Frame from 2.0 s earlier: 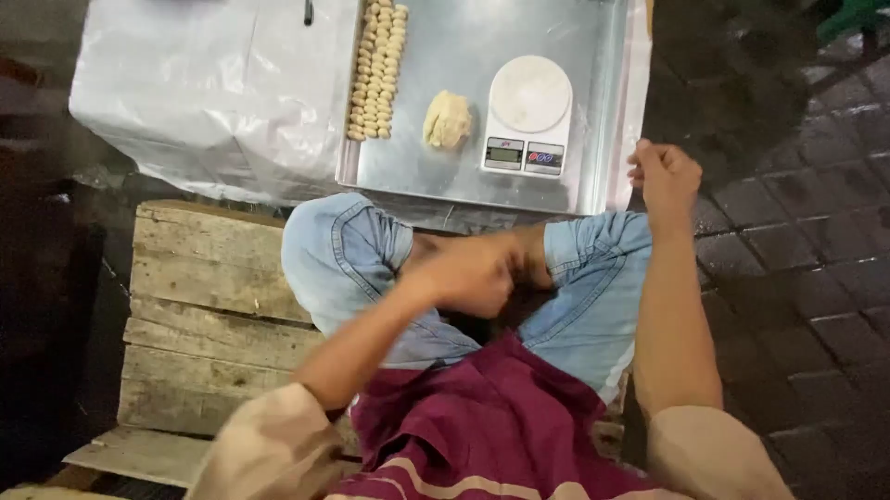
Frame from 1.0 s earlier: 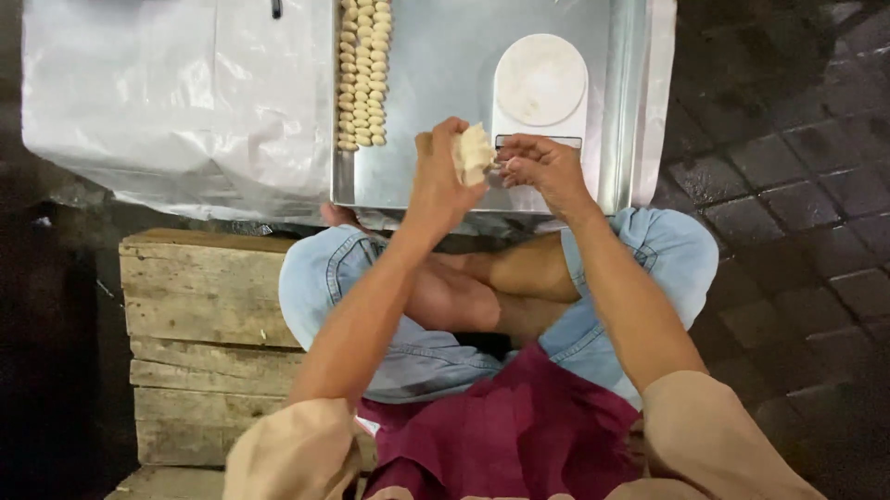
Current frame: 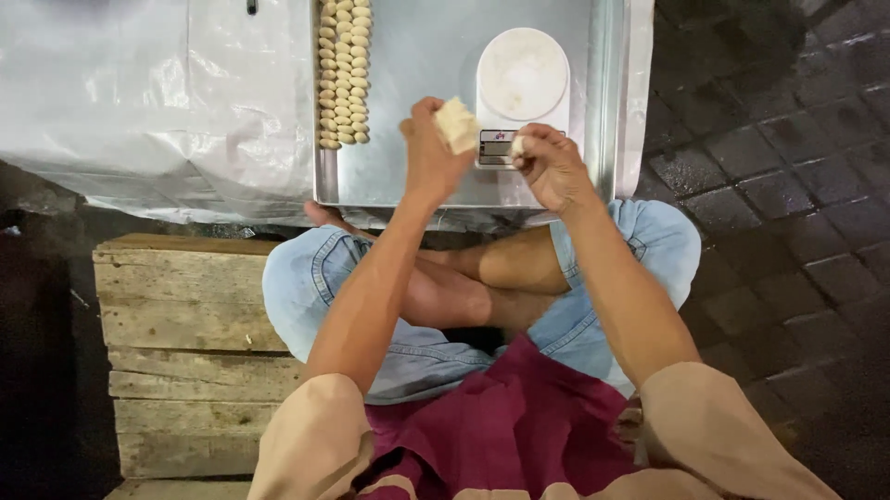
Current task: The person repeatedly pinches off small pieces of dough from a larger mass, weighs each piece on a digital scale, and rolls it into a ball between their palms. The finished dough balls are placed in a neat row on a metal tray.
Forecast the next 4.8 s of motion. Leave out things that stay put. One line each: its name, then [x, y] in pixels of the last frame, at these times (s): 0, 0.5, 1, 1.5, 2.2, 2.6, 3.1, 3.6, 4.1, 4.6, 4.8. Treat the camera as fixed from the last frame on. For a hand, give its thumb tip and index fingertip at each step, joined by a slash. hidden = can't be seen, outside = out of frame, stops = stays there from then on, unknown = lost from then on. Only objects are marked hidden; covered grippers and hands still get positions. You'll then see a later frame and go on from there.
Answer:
large lump of pale dough: [456, 126] [444, 130] [434, 129] [436, 125] [438, 127] [440, 130] [434, 141] stops
small dough piece: [519, 146] [525, 98] [517, 93] [518, 91] [518, 91] [518, 91] [521, 91] [515, 151] [509, 148] [503, 152] [501, 153]
left hand: [470, 152]/[438, 104] [450, 158]/[444, 98] [439, 144]/[415, 92] [440, 146]/[419, 113] [432, 142]/[420, 117] [436, 144]/[422, 118] [458, 130]/[446, 91] [516, 150]/[517, 139] [513, 152]/[504, 144] [495, 146]/[493, 148] [498, 145]/[494, 151]
right hand: [520, 141]/[522, 130] [531, 96]/[523, 91] [527, 94]/[520, 86] [452, 118]/[450, 109] [452, 117]/[450, 122] [500, 99]/[499, 99] [512, 93]/[521, 91] [523, 145]/[522, 146] [510, 155]/[515, 142] [510, 154]/[512, 142] [504, 156]/[505, 141]

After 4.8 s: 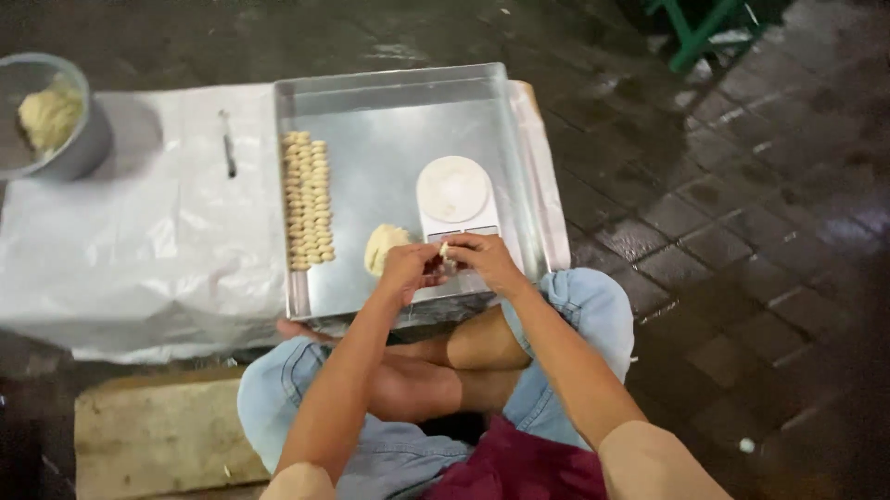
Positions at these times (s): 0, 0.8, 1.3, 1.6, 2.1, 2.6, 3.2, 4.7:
left hand: [440, 244]/[440, 250] [445, 241]/[443, 230] [439, 240]/[442, 244] [446, 247]/[443, 240] [455, 251]/[449, 240] [450, 243]/[445, 234] [479, 278]/[490, 262] [403, 237]/[441, 215]
right hand: [445, 252]/[445, 240] [446, 242]/[452, 232] [447, 246]/[445, 236] [455, 240]/[449, 239] [457, 240]/[458, 245] [453, 236]/[455, 234] [474, 225]/[471, 193] [375, 330]/[375, 247]

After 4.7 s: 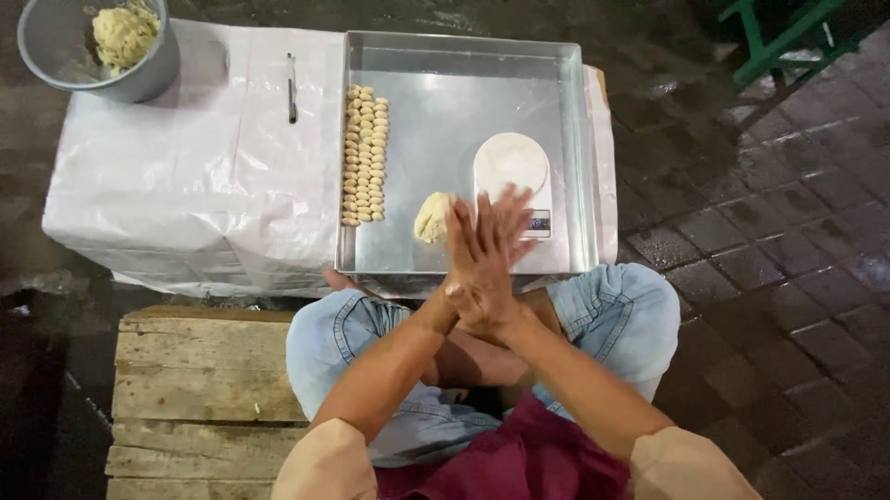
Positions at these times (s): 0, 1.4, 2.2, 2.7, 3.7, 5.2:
left hand: [465, 205]/[509, 188] [471, 201]/[502, 195] [458, 202]/[489, 194] [446, 194]/[486, 183] [412, 167]/[471, 145] [362, 106]/[375, 101]
right hand: [443, 290]/[452, 208] [486, 232]/[490, 169] [483, 215]/[489, 150] [476, 229]/[473, 167] [452, 222]/[455, 206] [508, 147]/[506, 141]

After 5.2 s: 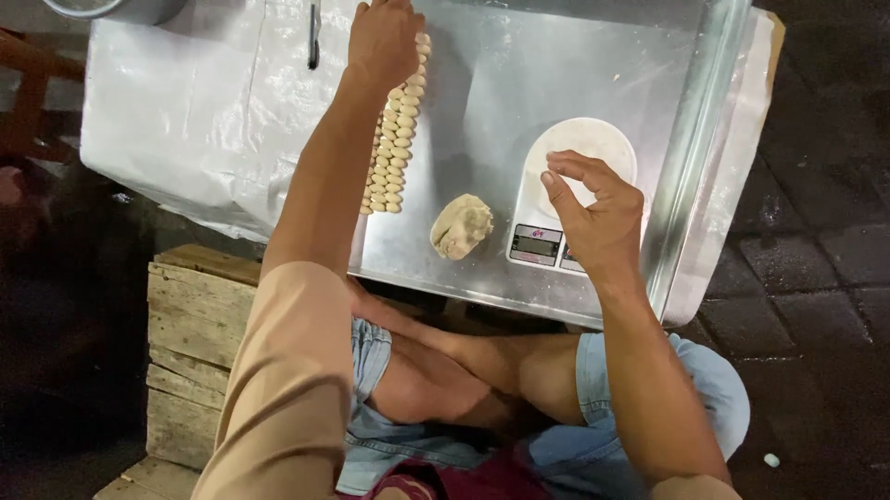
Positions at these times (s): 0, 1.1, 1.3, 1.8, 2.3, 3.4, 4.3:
large lump of pale dough: [460, 226] [474, 214] [480, 212] [486, 197] [483, 192] [469, 180] [471, 184]
left hand: [396, 43]/[415, 35] [476, 241]/[465, 198] [476, 242]/[469, 208] [480, 203]/[473, 200] [498, 218]/[473, 177] [487, 196]/[462, 157] [481, 186]/[478, 155]
right hand: [548, 177]/[549, 165] [490, 220]/[491, 198] [481, 217]/[488, 207] [491, 204]/[500, 198] [501, 192]/[510, 187] [567, 162]/[571, 151] [583, 179]/[576, 157]

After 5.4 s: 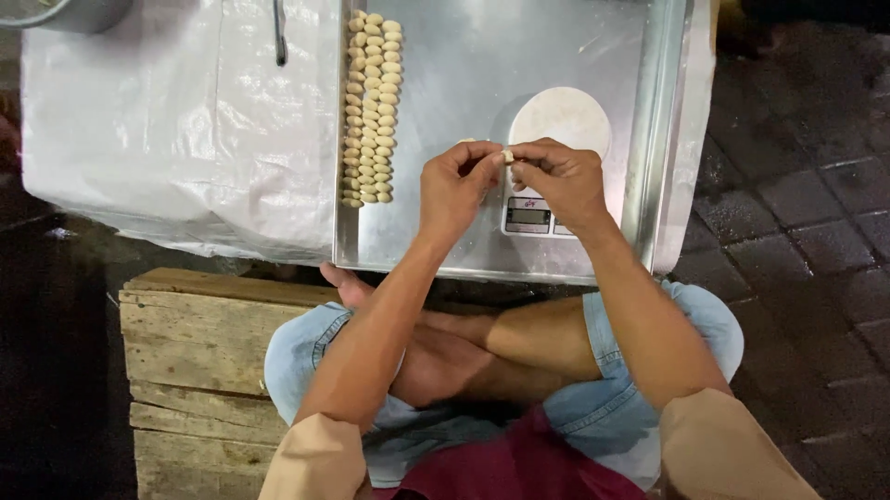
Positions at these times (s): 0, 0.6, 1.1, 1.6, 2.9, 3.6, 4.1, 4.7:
small dough piece: [508, 156] [514, 161] hidden hidden hidden hidden hidden [499, 199]
left hand: [500, 152]/[502, 150] [511, 153]/[514, 158] [509, 140]/[545, 162] [521, 190]/[535, 190] [509, 171]/[517, 178] [508, 180]/[532, 140] [515, 182]/[543, 170] [456, 155]/[521, 159]
right hand: [511, 166]/[510, 150] [513, 172]/[515, 165] [509, 275]/[508, 150] [532, 219]/[545, 145] [513, 279]/[511, 173] [552, 227]/[558, 139] [544, 232]/[548, 143] [544, 155]/[548, 121]

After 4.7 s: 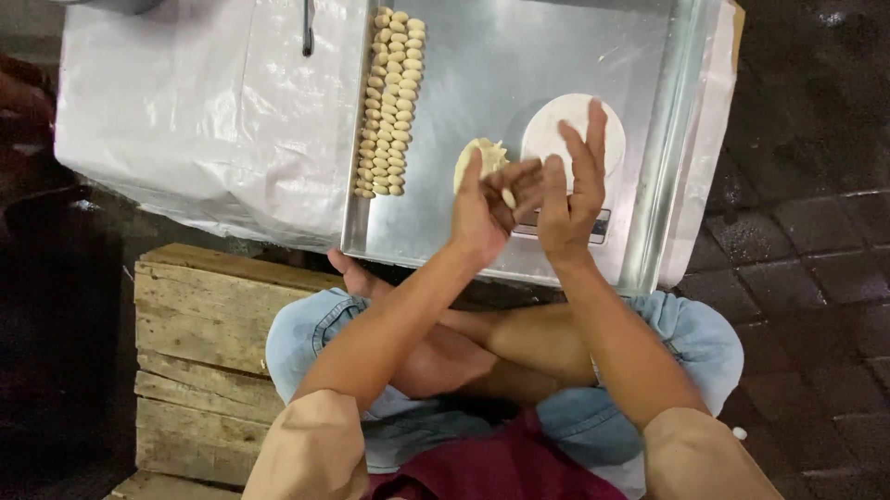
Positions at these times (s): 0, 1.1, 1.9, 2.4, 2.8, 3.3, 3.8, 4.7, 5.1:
large lump of pale dough: [480, 167] [480, 167] [480, 167] [480, 167] [484, 157] [500, 150] [504, 151] [502, 151] [483, 153]
left hand: [469, 150]/[533, 159] [438, 132]/[431, 121] [378, 195]/[377, 186] [468, 209]/[439, 157] [491, 184]/[466, 130] [507, 179]/[488, 123] [506, 179]/[494, 126] [506, 184]/[491, 125] [496, 173]/[465, 129]
right hand: [555, 155]/[562, 123] [518, 166]/[516, 154] [506, 170]/[506, 161] [511, 174]/[512, 157] [520, 166]/[519, 147] [522, 153]/[527, 140] [525, 159]/[525, 157] [525, 163]/[531, 153] [545, 151]/[552, 140]

